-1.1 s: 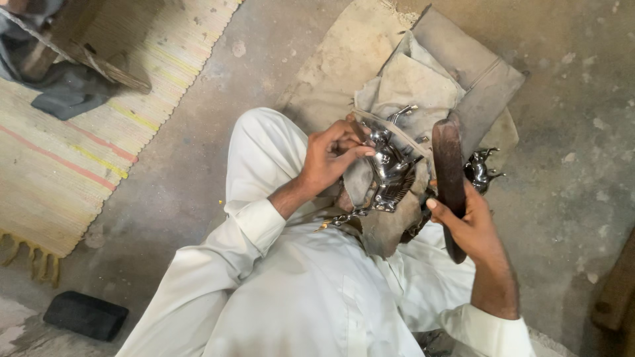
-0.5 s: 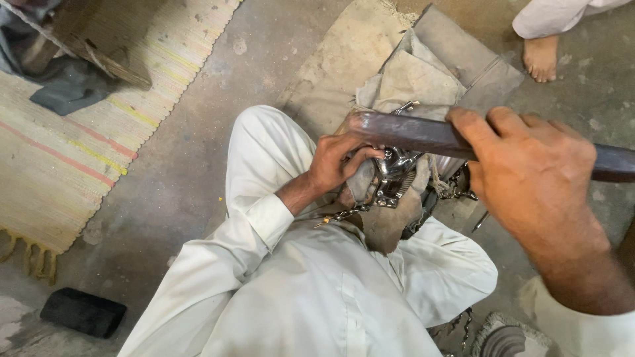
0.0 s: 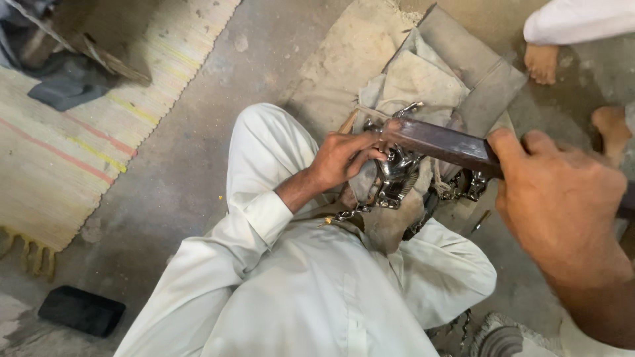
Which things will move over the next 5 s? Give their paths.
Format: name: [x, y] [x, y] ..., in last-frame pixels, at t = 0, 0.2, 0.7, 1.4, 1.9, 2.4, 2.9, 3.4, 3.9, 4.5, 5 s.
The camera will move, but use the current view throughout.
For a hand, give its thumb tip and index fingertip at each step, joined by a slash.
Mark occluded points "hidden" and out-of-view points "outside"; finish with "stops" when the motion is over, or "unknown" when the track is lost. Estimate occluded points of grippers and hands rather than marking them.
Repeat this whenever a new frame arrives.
dark wooden striking stick: [516, 165] [519, 155] [507, 151] [505, 140] [506, 133] [504, 127] [519, 155] [523, 182] [501, 134] [504, 114] [533, 149]
small brown chisel: [369, 132] [371, 133] hidden hidden hidden hidden hidden hidden hidden hidden [408, 146]
left hand: [371, 152]/[383, 137] [376, 147]/[373, 135] [376, 157]/[375, 144] [378, 157]/[369, 145] [374, 158]/[373, 150] [382, 159]/[370, 145] [386, 162]/[398, 146] [385, 164]/[391, 144] [380, 158]/[373, 146] [387, 161]/[374, 150] [401, 163]/[409, 139]
right hand: [513, 177]/[506, 148] [509, 177]/[513, 138] [497, 143]/[489, 133] [494, 149]/[487, 119] [495, 126]/[478, 110] [498, 126]/[483, 114] [520, 177]/[514, 146] [521, 197]/[523, 170] [490, 141]/[479, 119] [493, 131]/[485, 92] [534, 171]/[528, 139]

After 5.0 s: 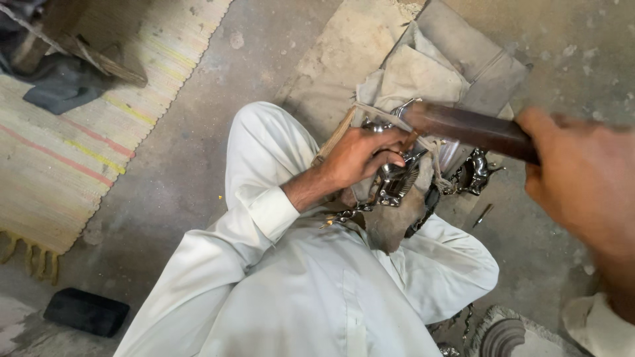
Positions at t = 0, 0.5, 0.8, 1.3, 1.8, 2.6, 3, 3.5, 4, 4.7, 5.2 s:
dark wooden striking stick: [536, 144] [535, 191] [536, 176] [519, 149] [574, 169] [504, 176] [427, 248] [407, 236] [424, 239] hidden hidden
small brown chisel: [408, 143] [417, 155] [382, 141] [398, 149] [388, 148] [352, 133] [340, 143] [347, 149] [346, 147] [343, 135] [154, 132]
left hand: [401, 160]/[409, 136] [400, 166]/[414, 148] [384, 159]/[384, 134] [387, 161]/[400, 139] [382, 163]/[393, 140] [365, 152]/[361, 137] [346, 158]/[349, 145] [348, 155]/[354, 145] [347, 152]/[352, 143] [340, 144]/[345, 136] [166, 128]/[173, 129]
right hand: [536, 167]/[530, 134] [532, 208]/[539, 180] [524, 188]/[535, 167] [523, 173]/[520, 140] [534, 172]/[561, 154] [482, 191]/[507, 178] [424, 235]/[422, 235] [405, 219]/[400, 215] [422, 224]/[420, 225] [450, 285]/[461, 276] unknown

